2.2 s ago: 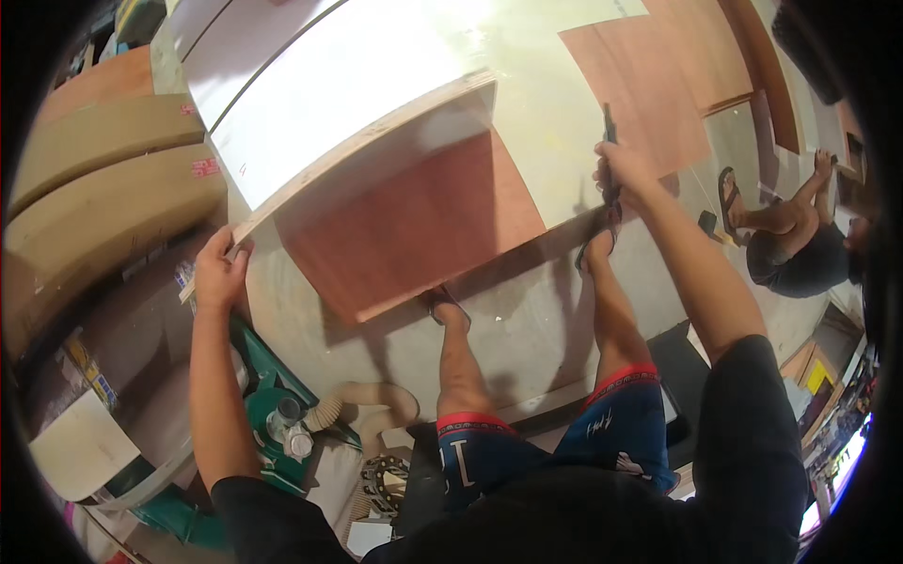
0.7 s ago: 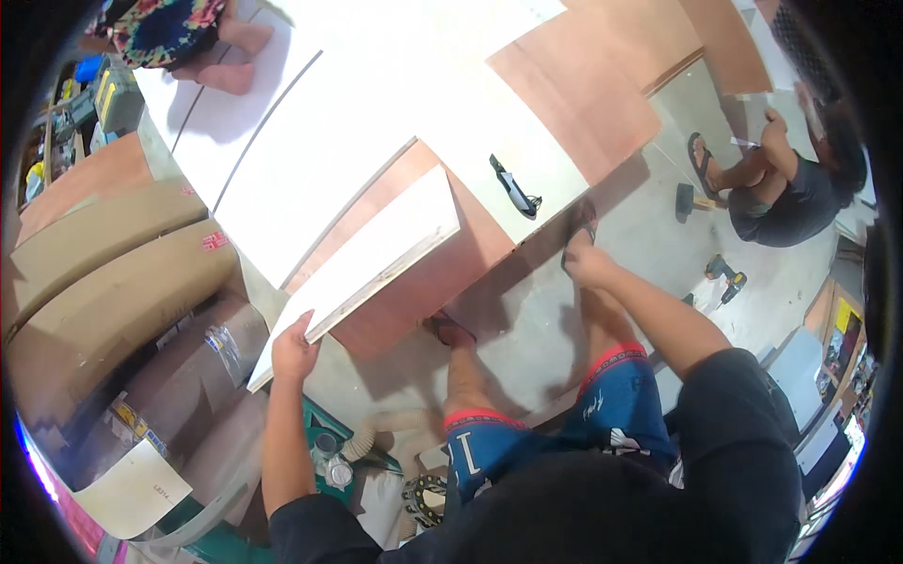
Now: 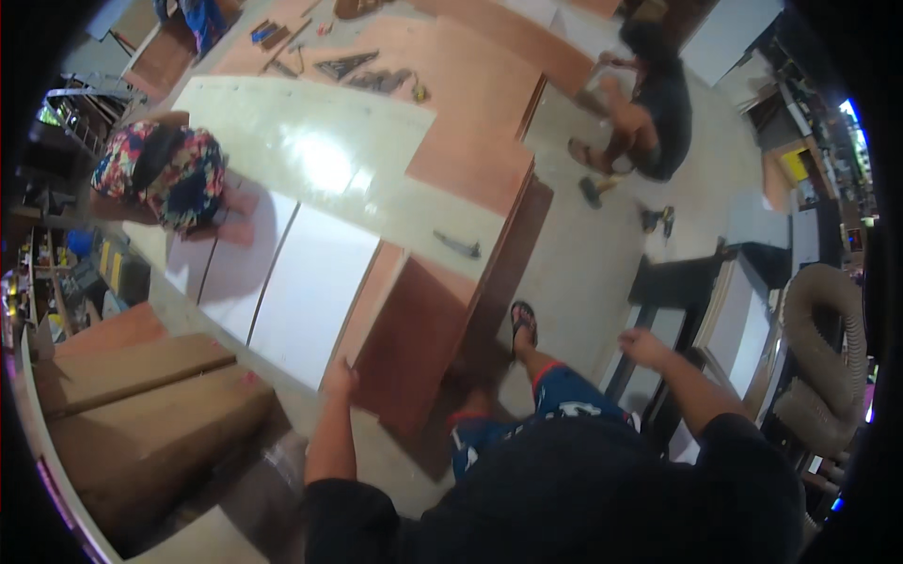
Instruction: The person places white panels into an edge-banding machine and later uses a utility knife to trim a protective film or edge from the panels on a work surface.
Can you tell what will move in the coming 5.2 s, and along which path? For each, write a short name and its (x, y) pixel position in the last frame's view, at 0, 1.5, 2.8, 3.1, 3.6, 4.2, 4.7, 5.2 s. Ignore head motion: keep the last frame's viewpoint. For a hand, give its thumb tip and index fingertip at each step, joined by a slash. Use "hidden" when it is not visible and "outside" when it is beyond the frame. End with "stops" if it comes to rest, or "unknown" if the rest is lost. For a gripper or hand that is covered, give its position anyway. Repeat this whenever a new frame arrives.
white laminated plywood panel: (378, 321) (530, 272) (556, 275) (599, 226) (653, 173) (698, 124) (737, 119) (747, 119)
left hand: (352, 372)/(342, 358) (456, 375)/(436, 358) (461, 309)/(453, 295) (548, 268)/(531, 242) (624, 185)/(607, 173) (680, 116)/(670, 111) (730, 102)/(723, 99) (738, 97)/(735, 97)
right hand: (619, 348)/(619, 341) (610, 295)/(602, 278) (628, 357)/(629, 354) (625, 379)/(621, 379) (663, 335)/(658, 337) (678, 317)/(671, 322) (693, 295)/(686, 296) (650, 309)/(646, 311)

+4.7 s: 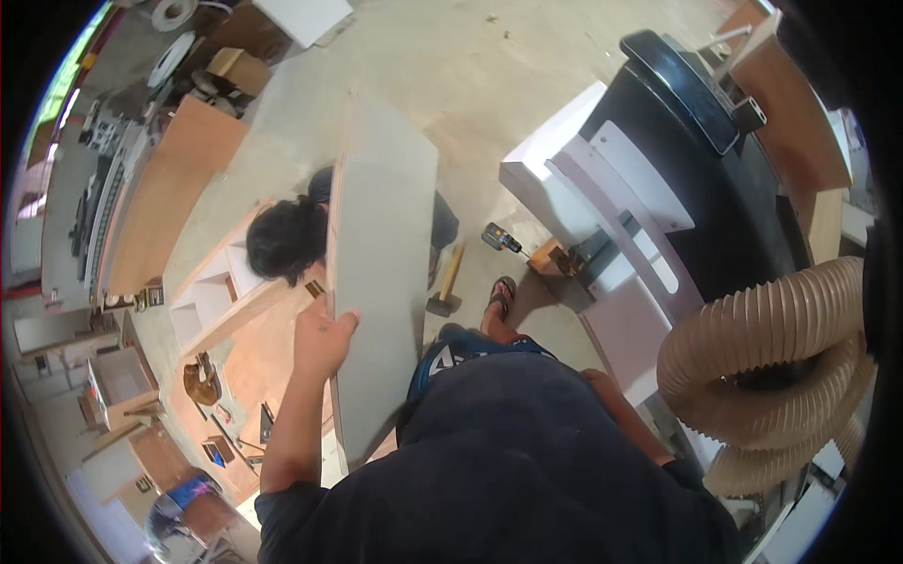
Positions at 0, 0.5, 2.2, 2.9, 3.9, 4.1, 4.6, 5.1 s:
white laminated plywood panel: (381, 268) (382, 226) (486, 407) (661, 562) (668, 563) (663, 558) (639, 546) (639, 546)
left hand: (353, 316)/(347, 302) (339, 274)/(339, 258) (393, 462)/(394, 449) (594, 497)/(601, 485) (648, 439)/(646, 431) (673, 449)/(670, 445) (690, 438)/(695, 433) (651, 444)/(643, 426)
right hand: (579, 385)/(577, 378) (565, 409)/(565, 406) (556, 462)/(560, 458) (619, 523)/(611, 505) (634, 550)/(632, 549) (630, 554)/(628, 555) (613, 560)/(612, 561) outside

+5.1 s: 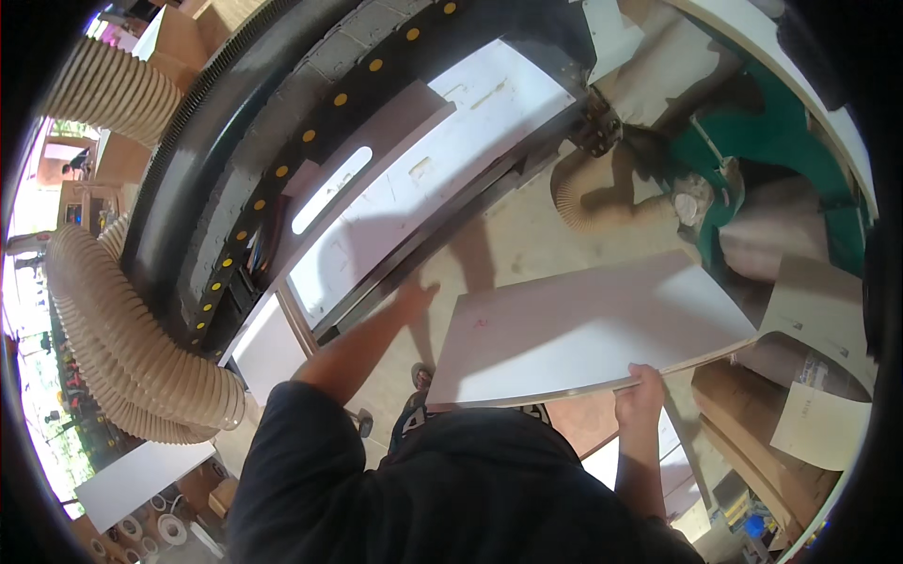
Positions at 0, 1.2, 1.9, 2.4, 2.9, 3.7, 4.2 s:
white laminated plywood panel: (586, 333) (392, 220) (389, 187) (389, 183) (416, 165) (394, 316) (394, 316)
left hand: (438, 284)/(420, 291) (319, 272)/(332, 284) (295, 248)/(299, 249) (299, 241)/(299, 241) (349, 300)/(326, 292) (373, 469)/(400, 458) outside/(472, 553)
right hand: (635, 369)/(643, 367) (485, 207)/(480, 195) (439, 180)/(436, 175) (439, 182)/(441, 191) (448, 194)/(453, 206) (541, 479)/(540, 482) (522, 458)/(512, 467)

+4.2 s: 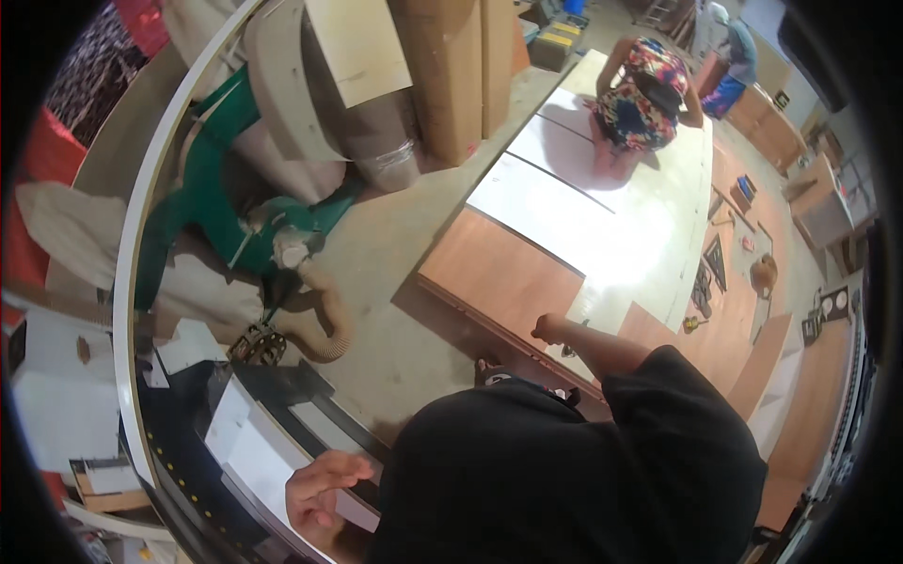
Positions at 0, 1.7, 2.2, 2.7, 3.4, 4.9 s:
black utility knife: (567, 350) (567, 350) (567, 350) (567, 350) (567, 350) (613, 248)
left hand: (323, 524)/(354, 480) (72, 316)/(50, 263) (251, 91)/(307, 22) unknown
right hand: (531, 338)/(547, 343) (543, 378)/(551, 379) (548, 382)/(550, 389) (495, 400)/(494, 407) (545, 355)/(546, 363) (612, 247)/(606, 255)

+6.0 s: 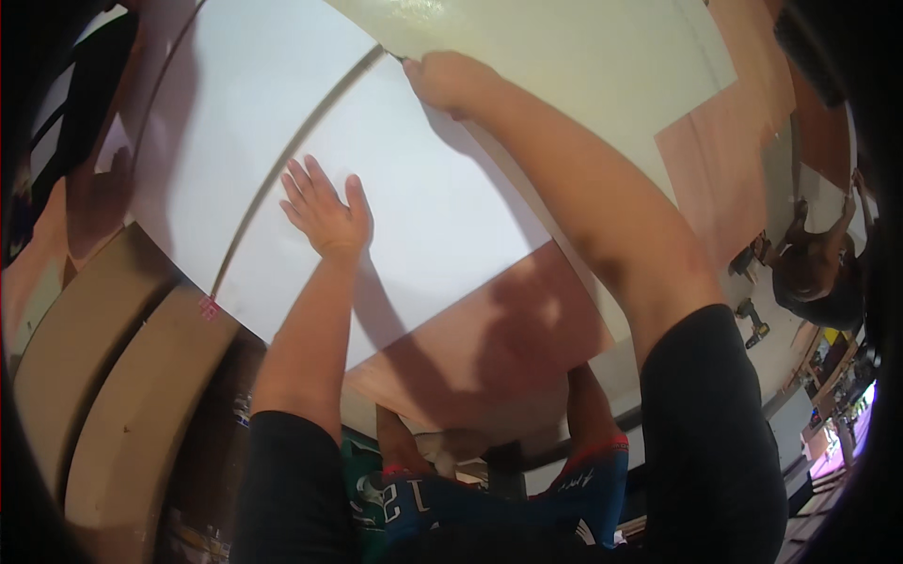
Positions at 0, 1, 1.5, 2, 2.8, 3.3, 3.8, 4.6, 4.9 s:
black utility knife: (405, 62) (553, 231) (567, 251) (582, 256) (540, 212) (573, 258) (425, 80) (433, 86) (530, 194)
right hand: (409, 65)/(438, 95) (552, 230)/(563, 244) (569, 252)/(580, 265) (576, 252)/(579, 263) (536, 209)/(547, 228) (574, 259)/(581, 271) (436, 78)/(447, 103) (435, 91)/(456, 117) (526, 189)/(541, 208)

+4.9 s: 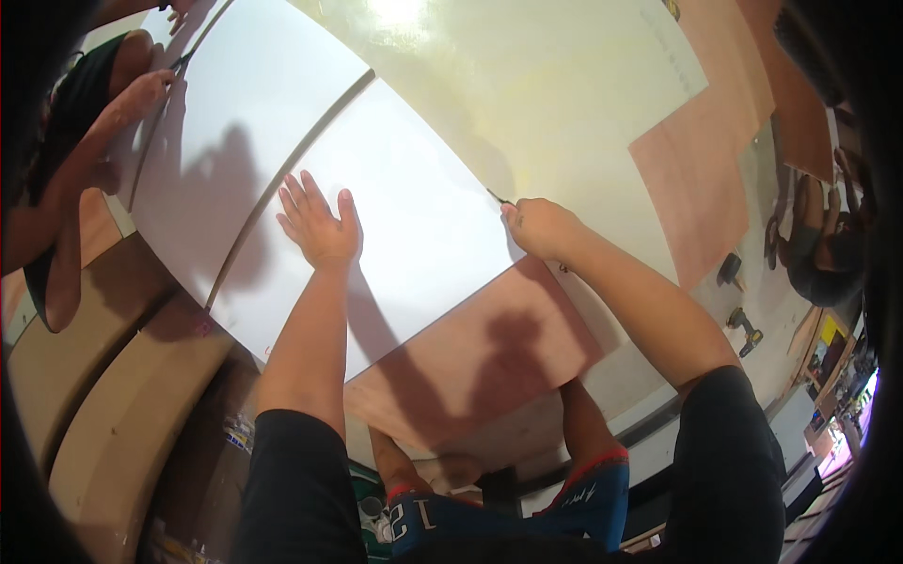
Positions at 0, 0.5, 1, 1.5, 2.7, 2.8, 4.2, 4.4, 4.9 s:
black utility knife: (508, 206) (401, 95) (393, 89) (389, 89) (410, 104) (419, 115) (402, 94) (393, 89) (414, 106)
right hand: (505, 203)/(521, 222) (406, 94)/(422, 121) (395, 92)/(414, 118) (396, 95)/(414, 119) (411, 107)/(436, 135) (418, 117)/(444, 147) (409, 95)/(427, 121) (402, 89)/(422, 115) (409, 105)/(436, 142)

